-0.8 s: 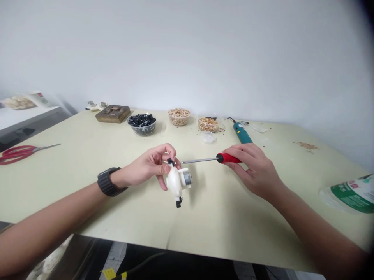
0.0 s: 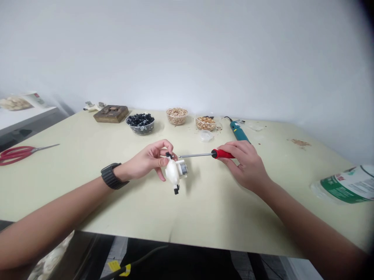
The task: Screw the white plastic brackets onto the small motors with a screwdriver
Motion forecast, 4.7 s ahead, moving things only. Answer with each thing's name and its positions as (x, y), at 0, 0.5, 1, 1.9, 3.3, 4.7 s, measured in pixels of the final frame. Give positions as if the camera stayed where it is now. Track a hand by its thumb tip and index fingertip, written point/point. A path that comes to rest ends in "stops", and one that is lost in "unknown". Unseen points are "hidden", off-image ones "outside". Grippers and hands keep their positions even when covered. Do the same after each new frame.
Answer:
small motor with white plastic bracket: (175, 172) (169, 159) (173, 170) (171, 174) (166, 183) (189, 180)
red-handled screwdriver: (219, 154) (218, 153) (212, 154) (213, 160) (213, 172) (205, 166)
left hand: (170, 161)/(169, 154) (166, 149)/(163, 144) (170, 159)/(170, 153) (170, 163)/(170, 157) (170, 172)/(169, 165) (186, 168)/(178, 166)
right hand: (222, 156)/(218, 153) (220, 155)/(218, 151) (215, 157)/(213, 154) (216, 163)/(217, 158) (215, 175)/(217, 177) (197, 183)/(196, 174)

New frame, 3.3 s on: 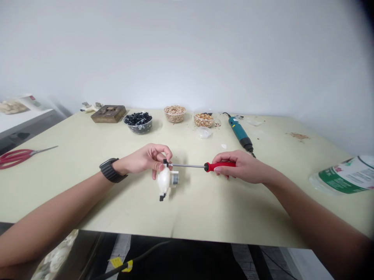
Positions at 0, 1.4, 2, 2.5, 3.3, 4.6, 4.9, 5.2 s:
small motor with white plastic bracket: (166, 180) (188, 177) (185, 158) (167, 148) (171, 149) (168, 150) stops
red-handled screwdriver: (212, 167) (204, 162) (205, 154) (212, 148) (209, 154) (207, 156) stops
left hand: (169, 169)/(168, 163) (185, 164)/(177, 163) (193, 152)/(190, 147) (171, 139)/(168, 138) (182, 143)/(180, 144) (177, 140)/(176, 145) stops
right hand: (214, 170)/(216, 173) (196, 179)/(195, 170) (196, 164)/(200, 159) (208, 156)/(211, 152) (208, 158)/(207, 159) (208, 162)/(207, 157) (208, 163)/(208, 157) (208, 163)/(211, 159)

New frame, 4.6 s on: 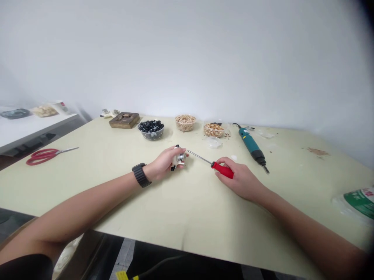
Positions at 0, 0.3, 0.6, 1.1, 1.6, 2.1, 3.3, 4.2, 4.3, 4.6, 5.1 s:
left hand: (187, 149)/(186, 153) (187, 149)/(187, 153) (187, 149)/(185, 152) (186, 147)/(184, 151) (194, 165)/(186, 156) (195, 163)/(186, 156) (192, 170)/(190, 155) (189, 167)/(186, 152) (190, 166)/(186, 151) (192, 167)/(189, 151) (189, 167)/(186, 153)

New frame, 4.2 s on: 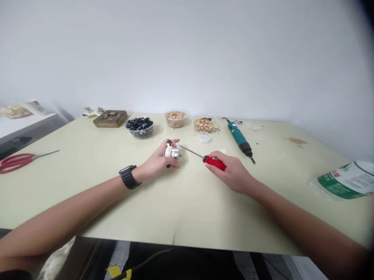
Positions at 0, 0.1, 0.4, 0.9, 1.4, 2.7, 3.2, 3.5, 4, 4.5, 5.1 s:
left hand: (180, 163)/(176, 148) (180, 162)/(176, 147) (182, 163)/(179, 148) (179, 163)/(176, 149) (180, 166)/(177, 150) (174, 167)/(177, 153) (174, 166)/(175, 153) (175, 166)/(177, 154) (174, 166)/(179, 156) (174, 165)/(176, 151) (175, 167)/(177, 157)
right hand: (208, 164)/(208, 164) (208, 164)/(208, 163) (208, 164)/(208, 163) (207, 164)/(208, 164) (208, 166)/(208, 166) (208, 166)/(207, 166) (212, 166)/(210, 160) (212, 169)/(212, 166) (212, 174)/(210, 175) (214, 166)/(214, 163) (213, 169)/(215, 172)

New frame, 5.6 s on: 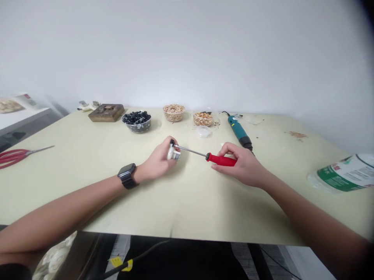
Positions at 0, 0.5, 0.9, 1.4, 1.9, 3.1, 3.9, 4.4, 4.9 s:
right hand: (213, 167)/(222, 160) (216, 163)/(216, 166) (213, 166)/(218, 174) (216, 163)/(215, 160) (215, 165)/(216, 163) (217, 161)/(216, 157) (216, 164)/(215, 167) (216, 163)/(215, 164) (215, 164)/(215, 163)

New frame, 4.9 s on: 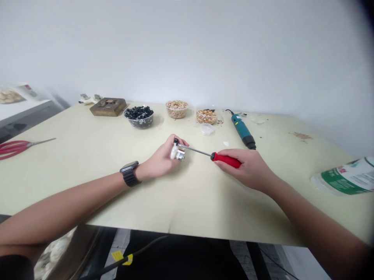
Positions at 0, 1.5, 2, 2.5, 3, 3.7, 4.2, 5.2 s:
small motor with white plastic bracket: (177, 152) (178, 154) (179, 153) (177, 149) (180, 156) (182, 159) (183, 159) (180, 157)
red-handled screwdriver: (217, 157) (219, 160) (220, 162) (218, 153) (224, 154) (226, 154) (228, 159) (222, 159)
left hand: (180, 163)/(182, 147) (176, 164)/(183, 151) (175, 162)/(184, 151) (179, 160)/(179, 145) (183, 166)/(184, 148) (189, 169)/(186, 150) (181, 170)/(187, 154) (181, 169)/(184, 152)
right hand: (218, 162)/(217, 162) (218, 164)/(220, 168) (219, 166)/(222, 173) (223, 159)/(222, 155) (226, 155)/(226, 153) (230, 155)/(229, 152) (229, 164)/(228, 161) (224, 162)/(226, 162)

